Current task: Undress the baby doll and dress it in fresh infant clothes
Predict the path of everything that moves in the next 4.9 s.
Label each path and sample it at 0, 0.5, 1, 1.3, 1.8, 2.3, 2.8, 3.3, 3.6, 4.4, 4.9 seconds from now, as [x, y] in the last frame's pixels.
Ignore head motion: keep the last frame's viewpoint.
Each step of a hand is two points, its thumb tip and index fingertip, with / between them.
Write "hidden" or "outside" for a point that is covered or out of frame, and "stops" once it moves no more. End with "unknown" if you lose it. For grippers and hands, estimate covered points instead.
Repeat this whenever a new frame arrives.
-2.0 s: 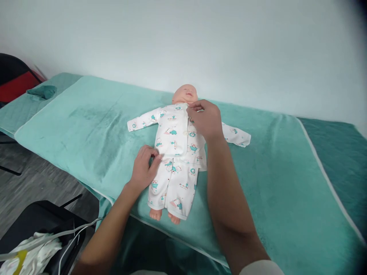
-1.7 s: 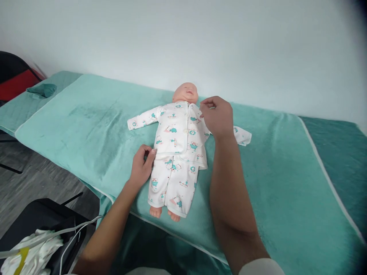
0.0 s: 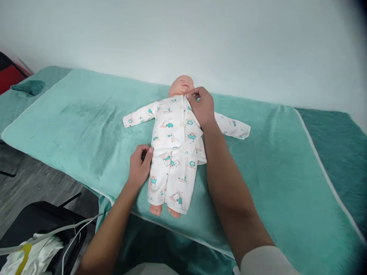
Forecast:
left hand: [151, 149]/[150, 152] [172, 149]/[184, 144] [174, 147]/[177, 147] [172, 155]/[173, 158] [180, 95]/[183, 98] [182, 95]/[184, 97] [180, 96]/[181, 97] [181, 99]/[180, 94] [178, 102]/[181, 97] [181, 108]/[179, 111] [182, 110]/[181, 111]
right hand: [188, 95]/[188, 97] [193, 116]/[191, 106] [192, 162]/[194, 163] [196, 155]/[197, 159] [183, 102]/[187, 104] [187, 95]/[186, 95] [182, 102]/[184, 99] [179, 107]/[181, 97] [181, 113]/[182, 99] [184, 110]/[186, 112] [186, 113]/[184, 111]

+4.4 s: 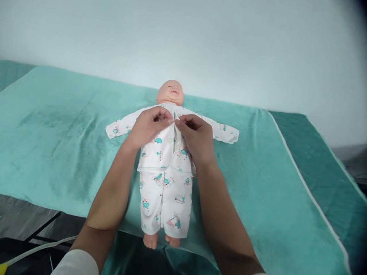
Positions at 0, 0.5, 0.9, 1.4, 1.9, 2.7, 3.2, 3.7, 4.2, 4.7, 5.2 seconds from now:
left hand: [173, 120]/[171, 123] [175, 122]/[173, 123] [176, 123]/[173, 121] [171, 127]/[173, 120] [169, 129]/[172, 122] [169, 144]/[169, 146] [171, 145]/[168, 145] stops
right hand: [177, 121]/[178, 122] [179, 125]/[176, 122] [175, 130]/[175, 124] [174, 133]/[176, 123] [173, 133]/[175, 122] [173, 151]/[182, 155] [175, 144]/[182, 149] [173, 141]/[178, 147] [176, 141]/[177, 145] [172, 147]/[176, 143] [169, 149]/[175, 142]

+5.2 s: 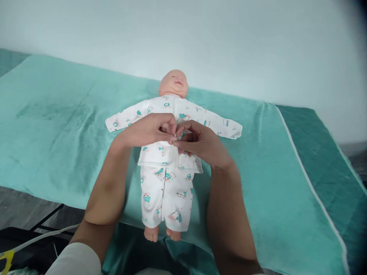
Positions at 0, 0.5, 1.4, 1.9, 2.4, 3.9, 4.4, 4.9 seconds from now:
white baby shirt with teal print: [172, 132] [170, 131] [176, 144] [178, 146] [177, 147] [170, 149] [170, 134] [169, 132]
left hand: [175, 140]/[172, 136] [172, 138]/[170, 136] [171, 147]/[167, 142] [172, 148]/[166, 145] [170, 147]/[165, 140] [141, 157]/[142, 163] [111, 125]/[108, 111] [100, 117]/[100, 102]
right hand: [172, 142]/[177, 136] [178, 146]/[176, 134] [180, 149]/[181, 139] [177, 152]/[178, 145] [176, 150]/[177, 145] [170, 159]/[168, 137] [227, 133]/[239, 126] [238, 138]/[244, 131]

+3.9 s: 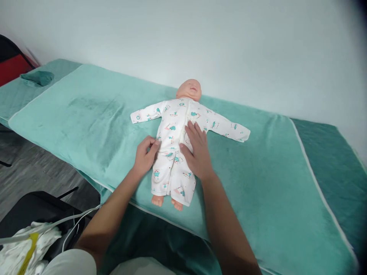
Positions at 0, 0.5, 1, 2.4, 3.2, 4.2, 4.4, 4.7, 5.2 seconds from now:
white baby pants with teal print: [174, 175] [174, 175] [174, 175] [174, 175] [170, 178] [166, 184] [167, 184] [165, 181] [165, 181]
left hand: [157, 141]/[157, 146] [135, 118]/[134, 106] [127, 110]/[128, 99] [146, 178]/[152, 164] [152, 191]/[152, 179] [155, 194]/[153, 197] [154, 194]/[153, 201] [154, 199]/[149, 201] [162, 129]/[162, 123]
right hand: [181, 145]/[182, 127] [236, 136]/[250, 131] [247, 142]/[254, 136] [199, 172]/[202, 158] [188, 210]/[189, 209] [182, 207]/[180, 211] [178, 206]/[174, 207] [177, 210]/[176, 212] [205, 133]/[200, 134]

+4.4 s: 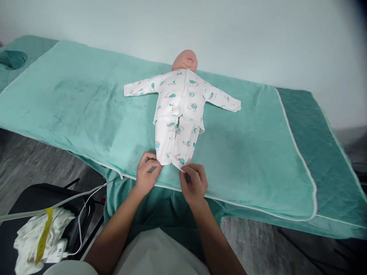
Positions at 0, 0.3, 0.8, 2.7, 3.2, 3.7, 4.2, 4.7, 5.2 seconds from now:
white baby shirt with teal print: [181, 96] [181, 96] [181, 96] [185, 90] [185, 90] [185, 90] [185, 90] [185, 90] [184, 96]
white baby pants with teal print: [177, 141] [181, 130] stops
bundle of cream baby clothes: [42, 237] [42, 237] [42, 237] hidden [87, 131] [149, 129] [258, 114] [260, 130] [260, 130]
left hand: [160, 163]/[161, 168] [161, 168]/[157, 169] [162, 101]/[160, 98] unknown
right hand: [184, 169]/[181, 169] [183, 172]/[183, 173] [203, 102]/[197, 105] [189, 174]/[190, 168] [128, 151]/[139, 109] [155, 126]/[162, 103] [248, 119]/[268, 110] [211, 122]/[218, 106] [197, 67]/[194, 61]

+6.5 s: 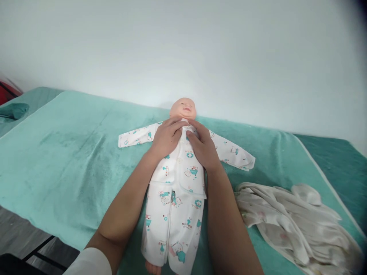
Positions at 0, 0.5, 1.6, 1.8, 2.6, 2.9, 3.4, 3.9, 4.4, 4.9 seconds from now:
left hand: [179, 128]/[189, 126] [179, 129]/[187, 126] [180, 134]/[185, 135] [180, 145]/[183, 143] [177, 146]/[182, 143] [175, 145]/[180, 142] [180, 146]/[183, 142] [183, 158]/[182, 160] [175, 162]/[177, 161] [177, 161]/[177, 161]
right hand: [188, 133]/[187, 121] [189, 134]/[187, 123] [193, 137]/[186, 133] [193, 139]/[187, 139] [186, 143]/[183, 137] [185, 141]/[185, 136] [186, 138]/[189, 136] [192, 134]/[196, 132] [188, 152]/[182, 146] [183, 158]/[182, 157]

